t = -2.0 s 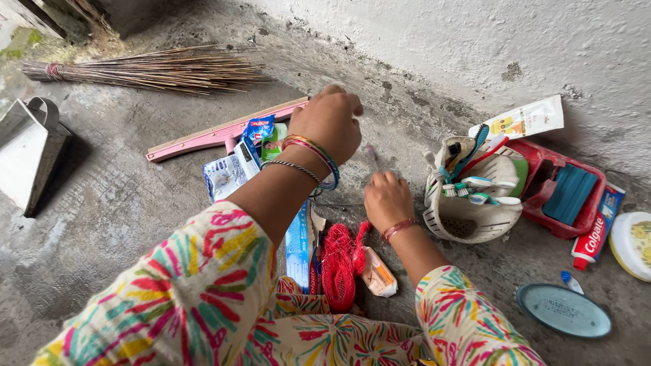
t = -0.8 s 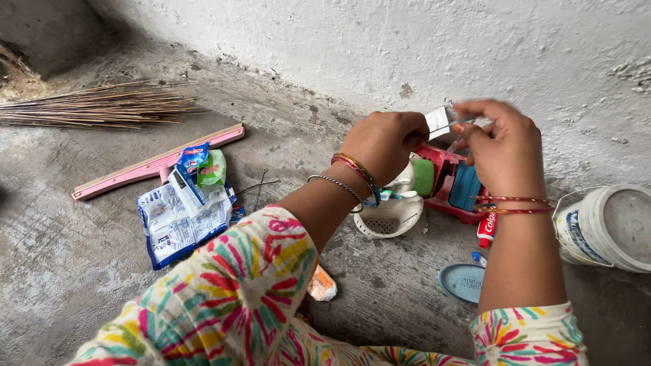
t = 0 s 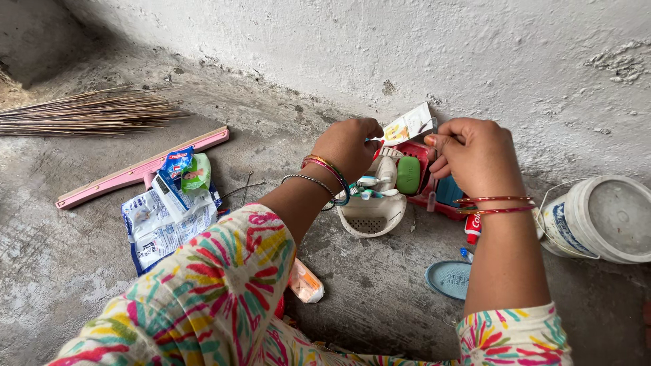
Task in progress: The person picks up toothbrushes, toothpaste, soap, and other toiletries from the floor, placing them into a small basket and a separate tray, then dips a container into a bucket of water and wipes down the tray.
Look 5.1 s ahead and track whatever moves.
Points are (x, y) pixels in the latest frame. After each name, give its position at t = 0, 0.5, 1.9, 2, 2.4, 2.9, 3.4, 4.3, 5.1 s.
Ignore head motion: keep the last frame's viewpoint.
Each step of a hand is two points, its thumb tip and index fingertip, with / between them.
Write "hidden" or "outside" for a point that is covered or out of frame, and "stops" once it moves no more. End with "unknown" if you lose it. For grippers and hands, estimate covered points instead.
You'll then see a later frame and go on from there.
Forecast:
metal tongue cleaner with pink tips: (432, 163) (400, 195) (398, 166) (400, 166) (394, 185) (428, 150) (393, 213) (386, 214) (386, 214)
thin metal tongue cleaner: (247, 187) (247, 187) (247, 187) (247, 187) (247, 187) (247, 187) (247, 187) hidden (277, 205)
left hand: (376, 141)/(380, 135) (370, 147)/(378, 139) (364, 156)/(372, 148) (362, 155)/(371, 148) (339, 142)/(343, 138) (335, 155)/(335, 143) (335, 158)/(337, 149) (330, 159)/(329, 151) (255, 153)/(253, 144)
right hand: (431, 138)/(429, 148) (413, 161)/(410, 170) (407, 164)/(403, 160) (406, 163)/(402, 160) (399, 170)/(402, 168) (433, 125)/(431, 129) (396, 159)/(397, 166) (386, 155)/(390, 152) (288, 217)/(285, 216)

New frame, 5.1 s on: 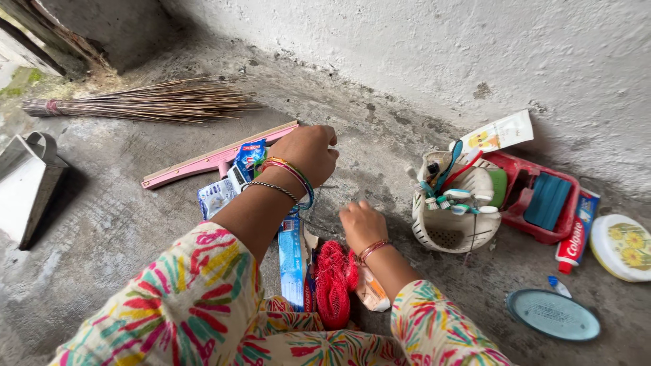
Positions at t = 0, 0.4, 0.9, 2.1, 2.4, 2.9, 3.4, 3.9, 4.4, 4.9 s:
thin metal tongue cleaner: (343, 208) (388, 185) (506, 124) (462, 159) hidden hidden hidden hidden hidden hidden
left hand: (334, 156)/(331, 146) (350, 148)/(356, 141) (463, 129)/(463, 127) (433, 165)/(428, 159) (435, 164)/(427, 159) (437, 161)/(431, 160) (440, 163)/(427, 161) (388, 142)/(389, 143) (315, 176)/(315, 166) (317, 167)/(318, 163)
right hand: (348, 220)/(345, 219) (393, 158)/(387, 158) (520, 118)/(518, 119) (500, 144)/(482, 123) (477, 185)/(450, 151) (473, 173)/(444, 144) (458, 178)/(444, 172) (451, 121)/(437, 118) (319, 209)/(320, 210) (324, 222)/(323, 219)

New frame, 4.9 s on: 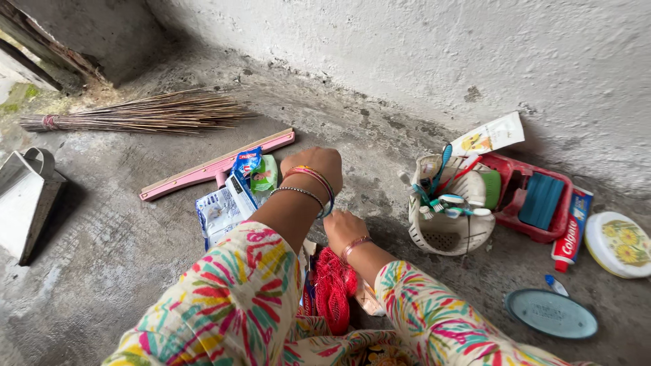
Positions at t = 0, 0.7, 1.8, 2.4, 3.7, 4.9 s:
curved steel tongue cleaner: hidden (497, 99) (472, 105) (465, 113) (458, 129) (459, 147)
white tube with yellow print: (489, 135) (489, 135) (489, 135) (489, 135) (513, 141) (580, 159)
left hand: (328, 173)/(328, 170) (497, 95)/(494, 69) (459, 118)/(462, 109) (451, 123)/(457, 114) (447, 138)/(453, 129) (439, 159)/(448, 164)
right hand: (334, 228)/(332, 224) (554, 162)/(553, 151) (448, 177)/(445, 177) (470, 162)/(458, 149) (459, 171)/(454, 172) (485, 147)/(484, 80)

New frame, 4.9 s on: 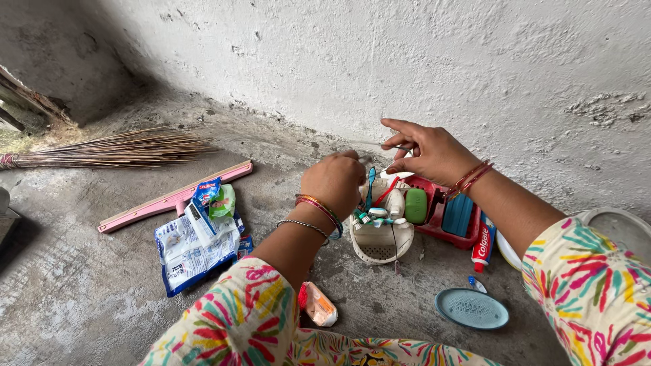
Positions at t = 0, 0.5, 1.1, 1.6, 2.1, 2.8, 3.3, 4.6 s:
curved steel tongue cleaner: (368, 171) (374, 168) (310, 125) (311, 132) (329, 139) (370, 146) (373, 148) (375, 160)
left hand: (355, 181)/(363, 185) (349, 173)/(353, 177) (323, 139)/(324, 142) (321, 147)/(322, 148) (324, 157)/(337, 155) (356, 160)/(366, 157) (359, 164)/(370, 161) (385, 163)/(387, 165)
right hand: (387, 171)/(382, 121) (393, 159)/(381, 126) (410, 162)/(403, 155) (385, 191)/(372, 157) (391, 142)/(393, 119) (408, 246)/(400, 213) (395, 246)/(394, 217) (378, 199)/(388, 170)

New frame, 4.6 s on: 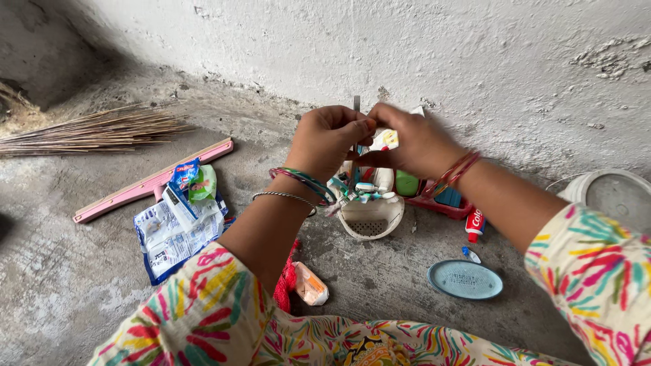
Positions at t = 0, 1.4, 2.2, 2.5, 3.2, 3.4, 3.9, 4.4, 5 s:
curved steel tongue cleaner: (356, 122) (378, 178) (362, 148) hidden hidden hidden (350, 139) (353, 162) hidden
left hand: (366, 123)/(369, 126) (366, 141)/(366, 134) (361, 135)/(362, 129) (359, 135)/(361, 129) (351, 182)/(343, 186) (353, 159)/(342, 167) (340, 118)/(344, 131) (353, 149)/(350, 158) (341, 177)/(337, 172)
right hand: (361, 165)/(371, 132) (374, 214)/(373, 169) (367, 194)/(362, 169) (362, 179)/(359, 173) (350, 175)/(354, 169) (358, 138)/(356, 135) (348, 177)/(340, 127) (350, 192)/(349, 155) (346, 216)/(349, 175)

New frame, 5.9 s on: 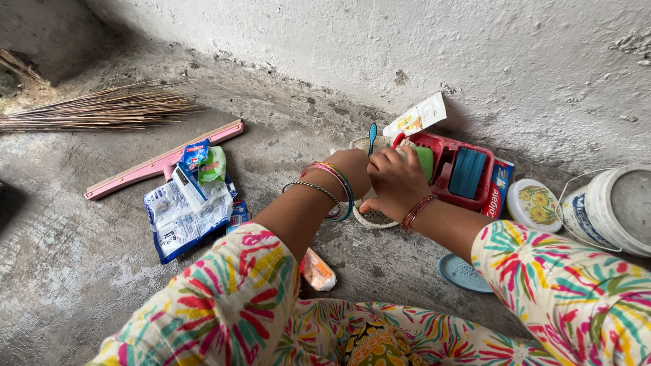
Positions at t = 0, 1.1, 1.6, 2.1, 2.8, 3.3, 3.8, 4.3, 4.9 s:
white plastic toothbrush basket: (374, 193) (374, 193) (374, 193) (374, 193) (378, 186) (355, 148) (358, 142) stops
curved steel tongue cleaner: hidden hidden hidden hidden (366, 196) (345, 156) stops
left hand: (361, 179)/(358, 176) (354, 194)/(352, 194) (363, 199)/(361, 198) (354, 156)/(357, 157) (315, 133)/(321, 127) (253, 119)/(256, 109) (197, 101)/(199, 91) (223, 123)/(228, 118) (340, 166)/(344, 112)
right hand: (365, 211)/(371, 171) (367, 238)/(366, 209) (387, 233)/(378, 208) (379, 222)/(369, 211) (387, 158)/(401, 166) (374, 119)/(380, 132) (373, 72)/(382, 77) (265, 148)/(263, 137) (421, 106)/(413, 97)

